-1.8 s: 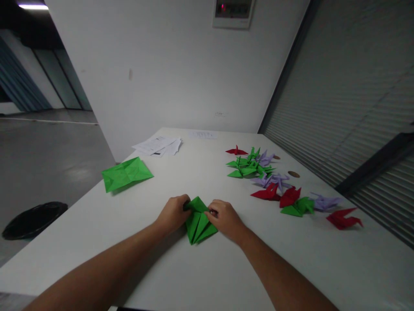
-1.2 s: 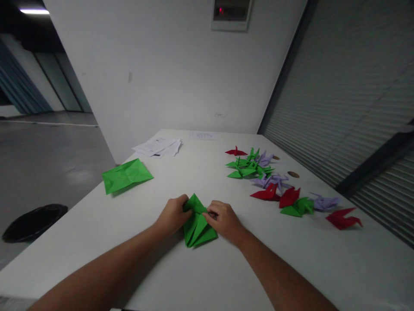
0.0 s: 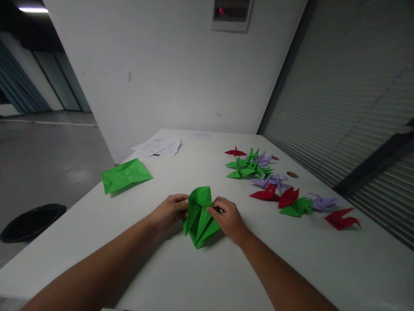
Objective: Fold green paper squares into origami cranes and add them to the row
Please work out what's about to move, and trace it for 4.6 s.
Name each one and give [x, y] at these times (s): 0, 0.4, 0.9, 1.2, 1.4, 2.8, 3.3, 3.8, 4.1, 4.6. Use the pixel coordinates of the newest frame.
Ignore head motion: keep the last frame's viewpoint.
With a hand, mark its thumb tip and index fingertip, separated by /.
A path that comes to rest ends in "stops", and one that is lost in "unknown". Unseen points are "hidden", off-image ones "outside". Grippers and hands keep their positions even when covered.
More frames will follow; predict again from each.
partly folded green origami paper: [201, 217] [201, 219] [201, 223] [203, 225] [204, 226] [202, 238] [200, 239] [202, 228] [205, 226] [205, 225]
left hand: [193, 202]/[194, 202] [196, 209]/[191, 207] [196, 209]/[190, 208] [194, 214]/[194, 214] [194, 216]/[195, 217] [204, 219]/[204, 221] [204, 216]/[203, 218] [196, 212]/[199, 214] [195, 223]/[203, 224] [195, 235]/[205, 228]
right hand: [208, 207]/[215, 215] [207, 207]/[212, 214] [206, 210]/[206, 213] [210, 214]/[210, 216] [210, 216]/[210, 218] [209, 223]/[210, 226] [207, 222]/[207, 225] [209, 218]/[210, 222] stops

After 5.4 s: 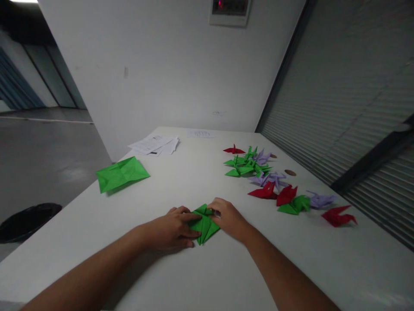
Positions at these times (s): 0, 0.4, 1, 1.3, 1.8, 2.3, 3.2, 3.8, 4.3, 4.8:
partly folded green origami paper: [205, 225] [204, 223] [204, 223] [205, 223] [200, 217] [202, 216] [202, 216] [199, 215] [199, 210] [204, 225]
left hand: [192, 247]/[201, 239] [190, 243]/[199, 238] [192, 236]/[201, 228] [189, 245]/[201, 238] [190, 247]/[202, 236] [190, 239]/[199, 229] [191, 230]/[198, 216] [198, 230]/[200, 215] [197, 211]/[193, 200] [193, 222]/[203, 223]
right hand: [212, 215]/[205, 214] [215, 220]/[200, 219] [215, 222]/[205, 227] [219, 220]/[210, 225] [218, 224]/[199, 219] [220, 219]/[207, 219] [219, 216]/[205, 211] [212, 208]/[211, 212] [206, 210]/[205, 201] [211, 217]/[206, 211]

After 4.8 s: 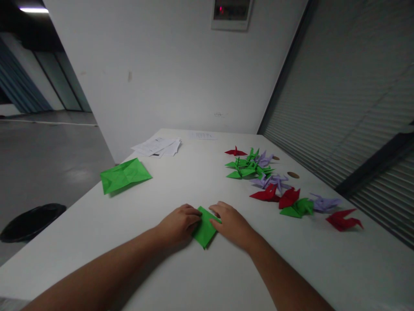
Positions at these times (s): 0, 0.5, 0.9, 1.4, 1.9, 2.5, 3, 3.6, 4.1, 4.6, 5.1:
left hand: [195, 224]/[204, 225] [197, 242]/[207, 223] [200, 235]/[206, 223] [191, 229]/[200, 215] [189, 226]/[198, 210] [182, 222]/[191, 217] [182, 221]/[189, 218] [184, 223]/[194, 219] [191, 226]/[196, 224] [187, 223]/[194, 221] [186, 220]/[193, 217]
right hand: [212, 220]/[207, 213] [209, 237]/[202, 223] [210, 228]/[205, 226] [213, 219]/[205, 219] [209, 215]/[206, 219] [207, 215]/[204, 221] [210, 217]/[206, 220] [214, 220]/[208, 221] [215, 223]/[210, 224] [213, 219]/[204, 217] [209, 219]/[201, 213]

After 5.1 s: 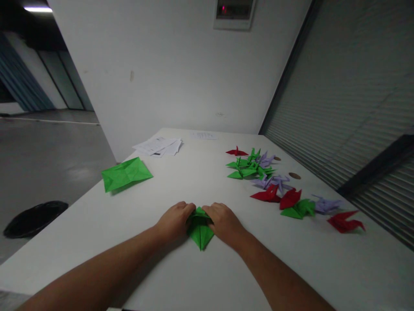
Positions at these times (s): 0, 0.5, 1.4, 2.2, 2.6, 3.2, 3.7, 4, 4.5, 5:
left hand: [187, 219]/[193, 216] [190, 216]/[196, 207] [190, 217]/[195, 212] [190, 221]/[196, 217] [190, 220]/[194, 219] [189, 219]/[192, 215] [191, 218]/[196, 211] [190, 219]/[197, 211] [191, 219]/[196, 214] [192, 220]/[195, 217]
right hand: [209, 219]/[202, 213] [210, 218]/[202, 202] [216, 227]/[208, 224] [209, 233]/[213, 231] [209, 231]/[214, 232] [210, 227]/[208, 215] [215, 216]/[213, 220] [213, 216]/[213, 219] [211, 221]/[213, 212] [215, 228]/[211, 207]

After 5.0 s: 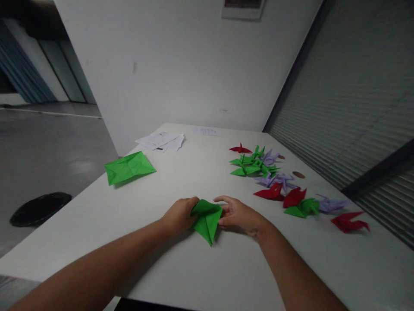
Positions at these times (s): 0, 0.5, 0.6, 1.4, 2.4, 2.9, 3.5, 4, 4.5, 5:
partly folded green origami paper: [208, 219] [208, 222] [209, 224] [207, 221] [206, 208] [207, 209] [206, 209] [209, 210] [209, 204] [209, 204]
left hand: [195, 215]/[199, 212] [196, 218]/[200, 212] [199, 220]/[201, 212] [205, 228]/[204, 207] [196, 210]/[195, 209] [201, 223]/[202, 221] [202, 220]/[203, 221] [202, 220]/[204, 227] [201, 224]/[206, 223] [201, 224]/[211, 221]
right hand: [219, 224]/[215, 203] [217, 233]/[211, 214] [218, 235]/[211, 215] [211, 229]/[210, 212] [217, 211]/[216, 212] [219, 211]/[219, 210] [216, 209]/[218, 207] [216, 224]/[212, 208] [214, 218]/[212, 208] [213, 217]/[212, 209]

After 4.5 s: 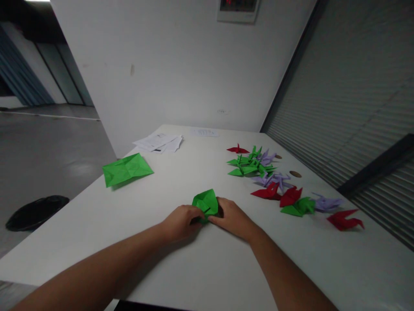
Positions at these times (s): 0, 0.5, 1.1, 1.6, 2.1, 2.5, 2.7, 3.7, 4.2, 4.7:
partly folded green origami paper: [206, 205] [206, 205] [206, 207] [205, 206] [205, 207] [205, 205] [204, 204] [206, 207] [204, 215] [202, 214]
right hand: [211, 218]/[209, 209] [211, 217]/[209, 209] [210, 216]/[208, 211] [211, 216]/[211, 213] [211, 214]/[213, 214] [212, 211]/[215, 214] [212, 211]/[217, 215] [220, 218]/[216, 221] [220, 220]/[217, 223] [218, 218]/[212, 216]

